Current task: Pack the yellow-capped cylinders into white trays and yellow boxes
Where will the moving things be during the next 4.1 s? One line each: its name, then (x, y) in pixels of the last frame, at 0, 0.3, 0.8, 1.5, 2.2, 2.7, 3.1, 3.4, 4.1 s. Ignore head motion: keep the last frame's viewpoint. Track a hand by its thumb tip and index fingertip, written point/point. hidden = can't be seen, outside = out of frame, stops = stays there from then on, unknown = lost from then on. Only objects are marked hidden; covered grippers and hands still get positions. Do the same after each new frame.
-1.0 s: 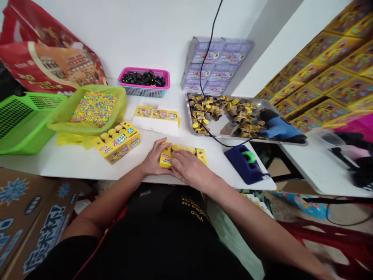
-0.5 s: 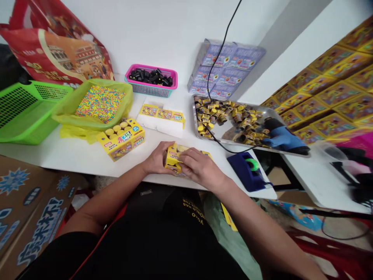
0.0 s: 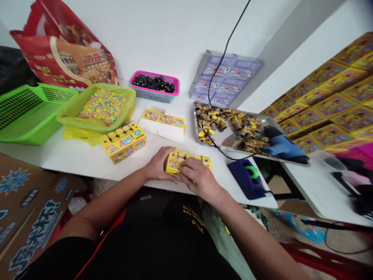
filled yellow display box: (188, 164) (189, 166) (182, 165) (194, 159) (191, 156) (194, 155) (196, 155) (198, 155) (194, 157)
left hand: (177, 185)/(177, 149) (180, 180)/(182, 162) (172, 172)/(181, 167) (201, 169)/(199, 171) (193, 170)/(192, 168) unknown
right hand: (179, 172)/(180, 176) (189, 176)/(184, 171) (190, 178)/(191, 169) (278, 195)/(272, 194) (267, 182)/(267, 184) (268, 180)/(272, 183) (277, 182)/(275, 181) (280, 191)/(276, 190) (266, 190)/(265, 192)

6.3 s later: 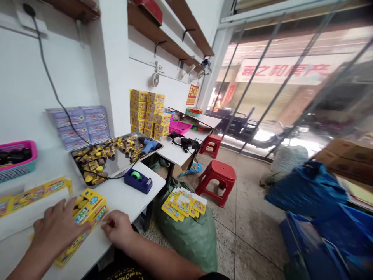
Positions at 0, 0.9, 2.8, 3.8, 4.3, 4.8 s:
filled yellow display box: (76, 223) outside outside stops
yellow and white folding carton: (32, 204) (32, 204) (38, 195) (31, 229) (44, 198) (82, 174)
flat yellow and white carton blank: hidden hidden outside outside (54, 219) outside
left hand: (85, 215)/(75, 204) outside unknown
right hand: (100, 231)/(100, 224) (102, 233)/(108, 228) (52, 183)/(63, 181) (36, 257)/(33, 233) (73, 187)/(78, 193) (125, 165)/(129, 170)

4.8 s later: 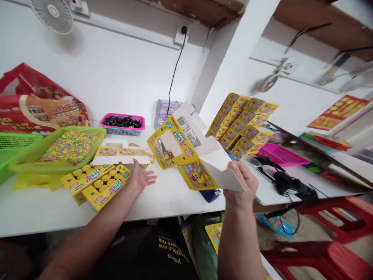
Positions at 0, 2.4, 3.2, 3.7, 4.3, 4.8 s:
yellow and white folding carton: (189, 152) (179, 206) (176, 194) (175, 193) (172, 196) (169, 200)
right hand: (232, 163)/(226, 170) (191, 219)/(192, 217) (198, 205)/(206, 199) (187, 192)/(189, 186) (183, 197)/(184, 188) (179, 196)/(177, 188)

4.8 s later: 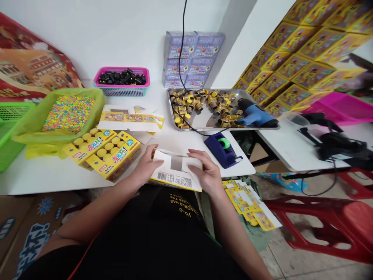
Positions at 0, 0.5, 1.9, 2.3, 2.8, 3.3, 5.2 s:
yellow and white folding carton: (177, 170) (177, 173) (190, 176) (174, 151) (186, 168) (175, 162) (179, 149)
left hand: (162, 161)/(159, 147) (162, 161)/(163, 154) (142, 184)/(165, 139) (162, 141)/(158, 133) (168, 147)/(170, 154) (156, 143)/(157, 146) (201, 92)/(192, 96)
right hand: (189, 164)/(187, 155) (184, 166)/(186, 161) (223, 187)/(225, 187) (195, 175)/(187, 175) (193, 108)/(198, 104) (182, 108)/(188, 103) (206, 90)/(208, 94)

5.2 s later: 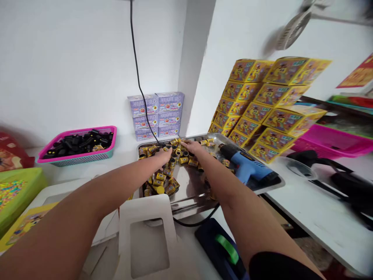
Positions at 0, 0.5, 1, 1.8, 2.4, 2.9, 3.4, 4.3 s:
yellow and white folding carton: (149, 249) (149, 249) (149, 249) (149, 249) (161, 274) (164, 258) (164, 268) (165, 271)
handful of yellow-capped cylinders: (177, 154) (174, 163) (172, 166) outside outside outside outside outside
right hand: (181, 142)/(185, 144) (168, 149)/(172, 154) (167, 151)/(170, 155) outside outside outside outside outside/(112, 275)

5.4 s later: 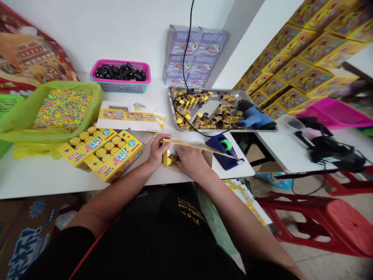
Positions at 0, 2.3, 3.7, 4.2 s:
right hand: (178, 158)/(178, 154) (178, 153)/(175, 149) (178, 164)/(171, 159) (179, 162)/(175, 158)

